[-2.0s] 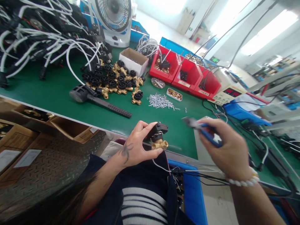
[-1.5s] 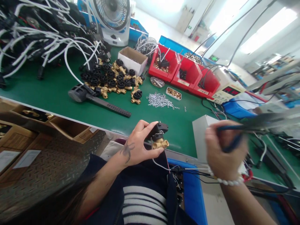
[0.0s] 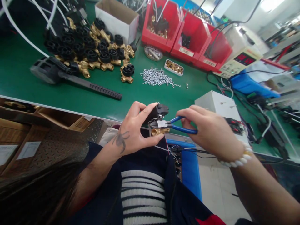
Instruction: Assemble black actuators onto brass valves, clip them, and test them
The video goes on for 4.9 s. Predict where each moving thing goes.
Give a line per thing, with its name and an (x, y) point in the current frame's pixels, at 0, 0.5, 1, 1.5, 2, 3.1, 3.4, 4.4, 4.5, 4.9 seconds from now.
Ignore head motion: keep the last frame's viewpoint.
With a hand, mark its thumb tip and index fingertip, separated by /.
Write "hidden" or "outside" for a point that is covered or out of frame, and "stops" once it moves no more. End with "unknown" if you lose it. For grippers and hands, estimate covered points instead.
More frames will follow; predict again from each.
blue-handled cutting pliers: (172, 124) (188, 114) (174, 129) (177, 120) (298, 106) (280, 107) (274, 107) (281, 110) (200, 118) (175, 122)
left hand: (160, 132)/(157, 103) (160, 133)/(154, 111) (161, 133)/(153, 121) (158, 133)/(151, 120) (160, 133)/(153, 121) (162, 133)/(157, 104) stops
right hand: (188, 118)/(180, 115) (172, 128)/(167, 111) (162, 134)/(156, 116) (189, 121)/(184, 118) (225, 105)/(226, 99) unknown

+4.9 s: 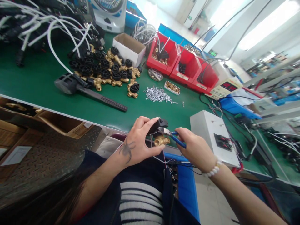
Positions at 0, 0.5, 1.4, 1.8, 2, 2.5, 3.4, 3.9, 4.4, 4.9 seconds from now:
blue-handled cutting pliers: (172, 136) (213, 132) (173, 133) (177, 134) (199, 133) (179, 133) (183, 122) (168, 122) (185, 133) (216, 135)
left hand: (162, 144)/(158, 119) (161, 144)/(158, 119) (161, 144)/(158, 119) (161, 143)/(157, 118) (162, 143)/(158, 119) (162, 144)/(159, 119) (164, 144)/(157, 130) (163, 142)/(157, 133) (163, 143)/(155, 134) (162, 143)/(154, 134)
right hand: (192, 133)/(186, 131) (197, 129)/(195, 127) (189, 132)/(183, 130) (191, 131)/(184, 130) (196, 129)/(192, 127) (194, 130)/(188, 128) (170, 131)/(168, 116) (161, 129)/(160, 120) (192, 134)/(186, 130) (194, 133)/(193, 129)

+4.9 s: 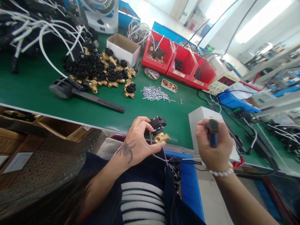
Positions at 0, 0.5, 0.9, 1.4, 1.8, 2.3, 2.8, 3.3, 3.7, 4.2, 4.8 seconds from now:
black actuator on brass valve: (159, 129) (158, 130) (158, 131) (159, 129) (159, 130) (159, 132) (159, 130) (159, 131) (174, 135) (200, 146) (187, 142)
blue-handled cutting pliers: (213, 131) (173, 132) (177, 132) (209, 127) (174, 132) (180, 133) (199, 130) (173, 131) (191, 128) stops
left hand: (160, 142)/(152, 133) (160, 141)/(151, 133) (161, 142)/(152, 133) (160, 143)/(152, 134) (161, 142)/(152, 134) (162, 142)/(152, 134) (161, 142)/(152, 134) (161, 142)/(151, 133) (173, 148)/(170, 134) (192, 149)/(197, 151) (185, 133)/(177, 122)
right hand: (192, 130)/(190, 126) (187, 133)/(181, 130) (187, 132)/(181, 129) (192, 128)/(188, 126) (191, 130)/(185, 127) (189, 132)/(182, 130) (193, 128)/(188, 125) (179, 132)/(175, 128) (179, 133)/(178, 118) (205, 150)/(202, 129) (196, 147)/(192, 125)

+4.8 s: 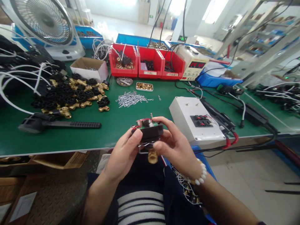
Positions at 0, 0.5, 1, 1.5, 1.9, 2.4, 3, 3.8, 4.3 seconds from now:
black actuator on brass valve: (151, 138) (152, 152) (152, 153) (157, 158) (156, 160) (152, 156) (149, 149) (150, 151) (146, 148)
left hand: (143, 132)/(143, 121) (130, 133)/(154, 137) (164, 161)/(148, 137) (168, 178)/(152, 140) (168, 180)/(151, 140) (154, 156)/(150, 137) (137, 138)/(152, 137) (137, 139)/(147, 132) (133, 137)/(148, 135)
right hand: (154, 142)/(153, 121) (186, 102)/(185, 101) (185, 100)/(185, 102) (186, 97)/(187, 103) (185, 95)/(188, 104) (185, 96)/(188, 103) (188, 97)/(188, 103) stops

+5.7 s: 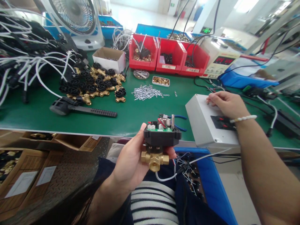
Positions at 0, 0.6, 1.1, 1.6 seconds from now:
black actuator on brass valve: (158, 145) (156, 136) stops
left hand: (145, 126)/(170, 138) (141, 125)/(159, 125) (141, 125)/(161, 127) (141, 125)/(162, 128)

